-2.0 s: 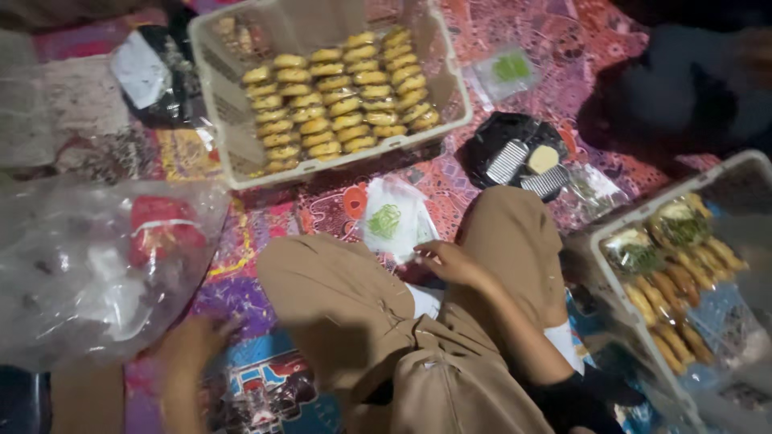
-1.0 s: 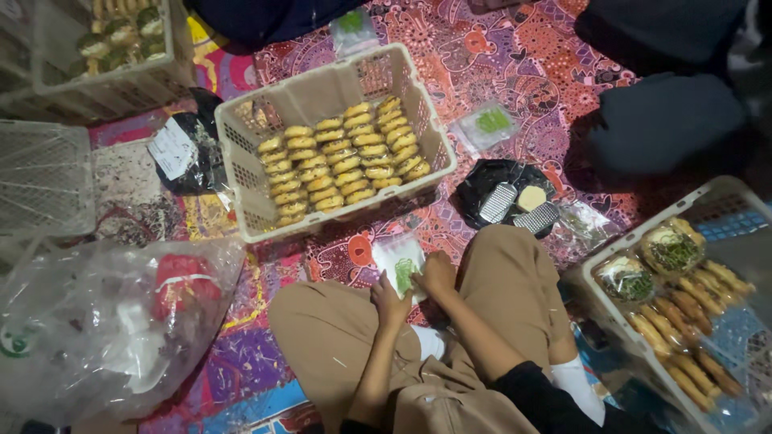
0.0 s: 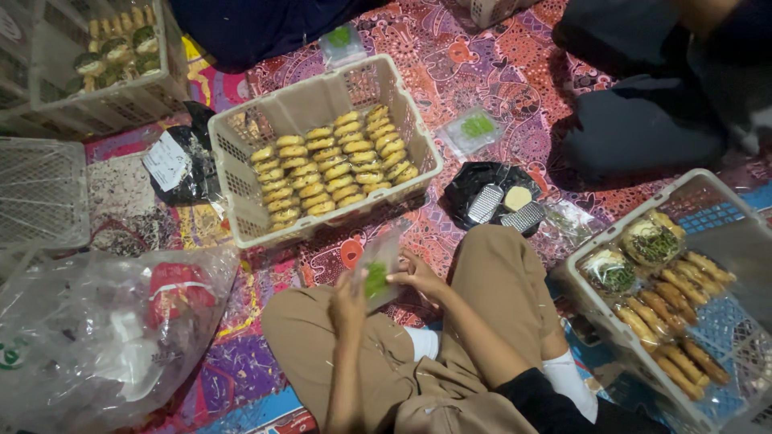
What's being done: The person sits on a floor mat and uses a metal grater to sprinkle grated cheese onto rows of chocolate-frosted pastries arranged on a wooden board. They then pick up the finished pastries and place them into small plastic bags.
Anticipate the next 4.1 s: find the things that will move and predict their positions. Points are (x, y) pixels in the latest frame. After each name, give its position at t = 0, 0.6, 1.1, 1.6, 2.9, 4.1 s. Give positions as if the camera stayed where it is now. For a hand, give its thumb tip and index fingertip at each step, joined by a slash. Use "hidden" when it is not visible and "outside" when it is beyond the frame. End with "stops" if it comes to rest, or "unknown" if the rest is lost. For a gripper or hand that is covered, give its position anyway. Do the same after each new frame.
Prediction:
stack of small clear plastic bags with green logo: (379, 272) (293, 317) (354, 291) (391, 269) (389, 256) (401, 258)
left hand: (360, 280)/(356, 282) (279, 319)/(272, 317) (349, 282)/(344, 280) (391, 276)/(374, 275) (384, 262)/(365, 251) (332, 230)/(335, 226)
right hand: (391, 279)/(390, 254) (383, 285)/(361, 265) (413, 249)/(409, 250) (405, 263)/(408, 248) (401, 266)/(410, 248) (514, 201)/(512, 176)

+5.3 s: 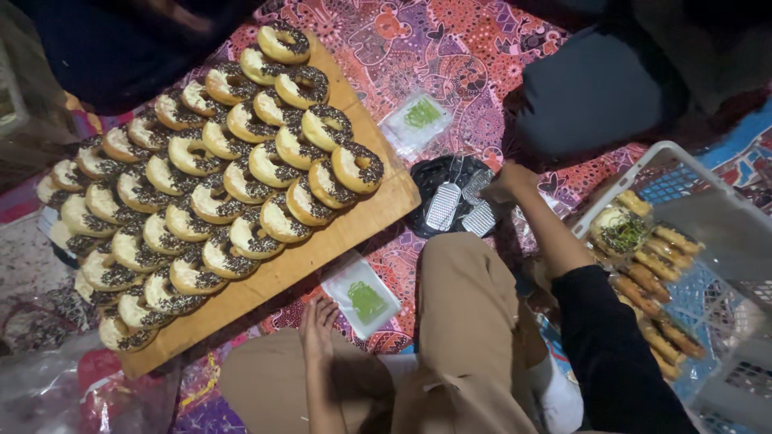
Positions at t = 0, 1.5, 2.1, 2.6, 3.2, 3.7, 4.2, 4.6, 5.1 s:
small metal hand grater: (478, 186) (378, 260) (173, 358) (212, 340) hidden hidden hidden (324, 250) (359, 190)
pale yellow block of cheese: hidden (503, 239) (445, 288) (486, 278) (333, 113) (246, 17) (350, 114) (417, 198) (346, 166)
left hand: (311, 303)/(321, 296) (372, 314)/(381, 320) (156, 414)/(188, 418) (198, 372)/(218, 382) (242, 318)/(258, 324) (252, 312)/(266, 315) (264, 387)/(277, 385) (336, 301)/(347, 296) (379, 215)/(395, 220)
right hand: (478, 197)/(508, 171) (502, 189)/(493, 201) (468, 248)/(446, 261) (515, 244)/(490, 249) (364, 99)/(330, 111) (274, 26)/(239, 39) (372, 103)/(358, 121) (414, 194)/(418, 177) (352, 171)/(354, 155)

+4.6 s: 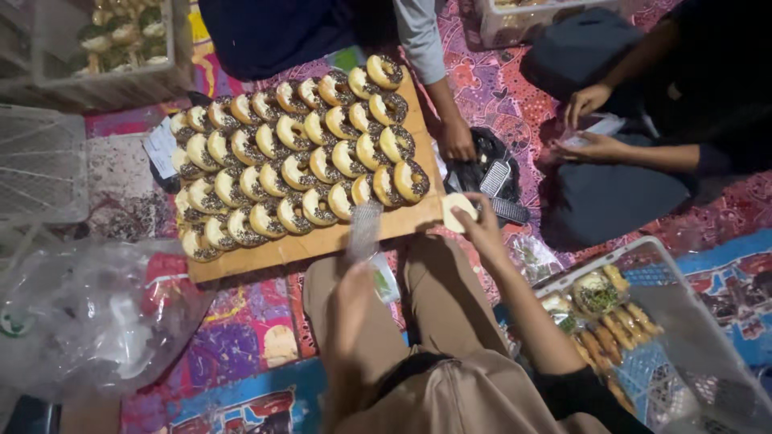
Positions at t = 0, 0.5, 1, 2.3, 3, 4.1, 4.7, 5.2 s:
small metal hand grater: (364, 229) (406, 192) (401, 190) (412, 190) (409, 194) (388, 224) (367, 208) (352, 200)
pale yellow block of cheese: (458, 212) (410, 172) hidden (420, 169) hidden (379, 179) (372, 182) (366, 184)
left hand: (361, 273)/(370, 272) (415, 217)/(427, 226) (415, 216)/(424, 220) (424, 216)/(431, 220) (426, 222)/(435, 229) (398, 246)/(405, 252) (379, 231)/(388, 240) (368, 224)/(375, 225)
right hand: (455, 209)/(461, 197) (412, 175)/(417, 163) (406, 172)/(412, 162) (418, 172)/(424, 156) (403, 165)/(411, 154) (383, 168)/(394, 156) (362, 175)/(374, 160) (345, 191)/(355, 173)

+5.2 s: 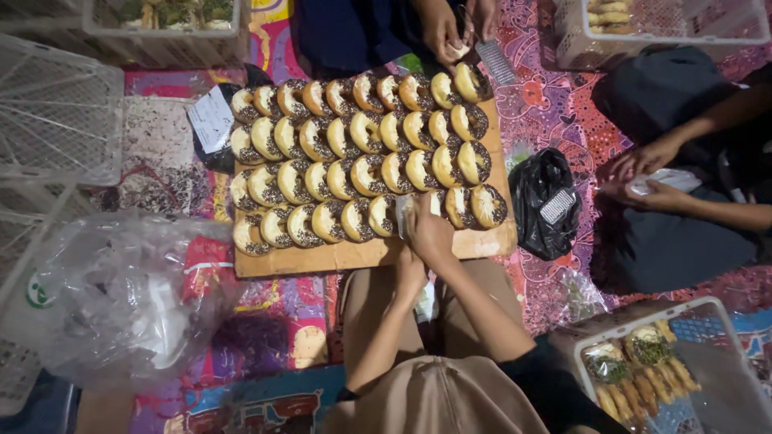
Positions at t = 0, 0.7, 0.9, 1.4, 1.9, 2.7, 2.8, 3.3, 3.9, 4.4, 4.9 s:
small metal hand grater: (405, 216) (382, 219) (377, 207) (368, 236) (356, 216) (332, 217) (331, 215) (308, 229) (301, 249) (280, 244) (287, 263)
pale yellow block of cheese: (432, 206) (404, 199) (405, 193) (407, 180) (368, 200) (335, 206) (333, 205) (321, 198) (304, 202) (316, 193) (319, 219)
left hand: (418, 243)/(425, 246) (391, 248)/(400, 255) (391, 231)/(399, 229) (377, 266)/(386, 274) (373, 242)/(382, 245) (348, 247)/(355, 252) (344, 241)/(353, 241) (320, 256)/(331, 260) (312, 273)/(320, 282) (290, 270)/(299, 280) (298, 290)/(308, 300)
right hand: (409, 210)/(422, 192) (402, 194)/(415, 182) (379, 200)/(396, 183) (406, 175)/(417, 169) (367, 205)/(385, 182) (338, 206)/(349, 194) (326, 206)/(336, 194) (319, 196)/(331, 184) (304, 194)/(317, 180) (321, 192)/(315, 177) (327, 221)/(323, 206)

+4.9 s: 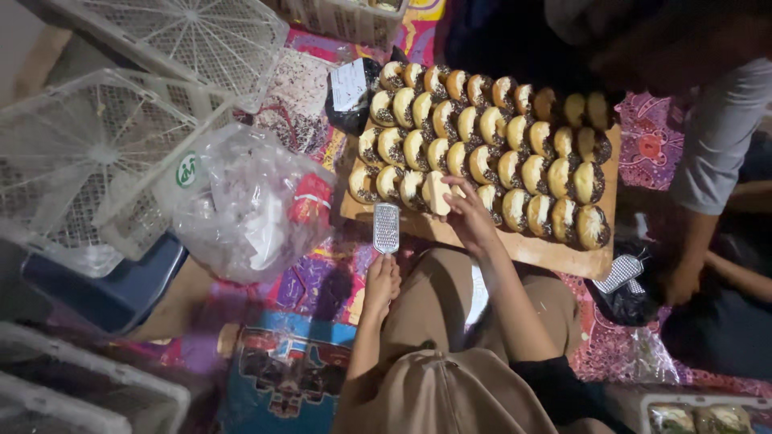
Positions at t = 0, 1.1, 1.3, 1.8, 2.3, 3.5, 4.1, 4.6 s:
small metal hand grater: (386, 228) (404, 193) (404, 201) (394, 218) (397, 220) (396, 200) (392, 188) (386, 219)
pale yellow block of cheese: (439, 193) (417, 183) (418, 186) (421, 193) (423, 198) (407, 187) (416, 175) (423, 167)
left hand: (387, 255)/(393, 266) (411, 221)/(417, 229) (408, 226)/(413, 236) (397, 245)/(403, 256) (399, 248)/(405, 258) (402, 228)/(406, 231) (399, 215)/(406, 210) (389, 243)/(393, 255)
right hand: (446, 196)/(445, 183) (414, 183)/(420, 167) (426, 178)/(423, 169) (425, 203)/(435, 169) (424, 211)/(443, 180) (400, 194)/(408, 178) (399, 181)/(405, 167) (423, 168)/(430, 164)

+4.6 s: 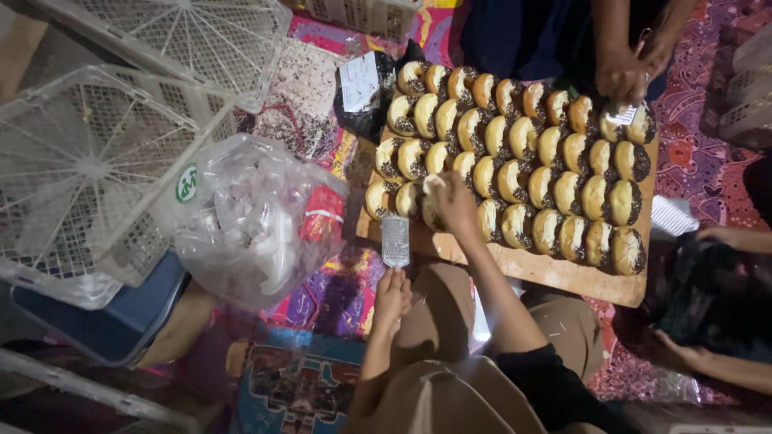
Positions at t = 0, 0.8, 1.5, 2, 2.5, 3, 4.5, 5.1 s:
small metal hand grater: (394, 241) (374, 204) (322, 263) (487, 205) (608, 215) (608, 227) (579, 212) (577, 219)
pale yellow block of cheese: (434, 186) (424, 193) (414, 200) (586, 269) hidden hidden (612, 215) (610, 211)
left hand: (399, 268)/(403, 281) (373, 234)/(380, 229) (323, 305)/(331, 314) (473, 241)/(476, 250) (606, 244)/(606, 254) (609, 252)/(606, 263) (572, 235)/(575, 245) (577, 246)/(577, 257)
right hand: (435, 188)/(441, 182) (375, 215)/(385, 192) (414, 200)/(421, 190) (578, 264)/(584, 253) (640, 216)/(648, 207) (619, 205)/(629, 200) (611, 213)/(617, 207) (592, 204)/(599, 200)

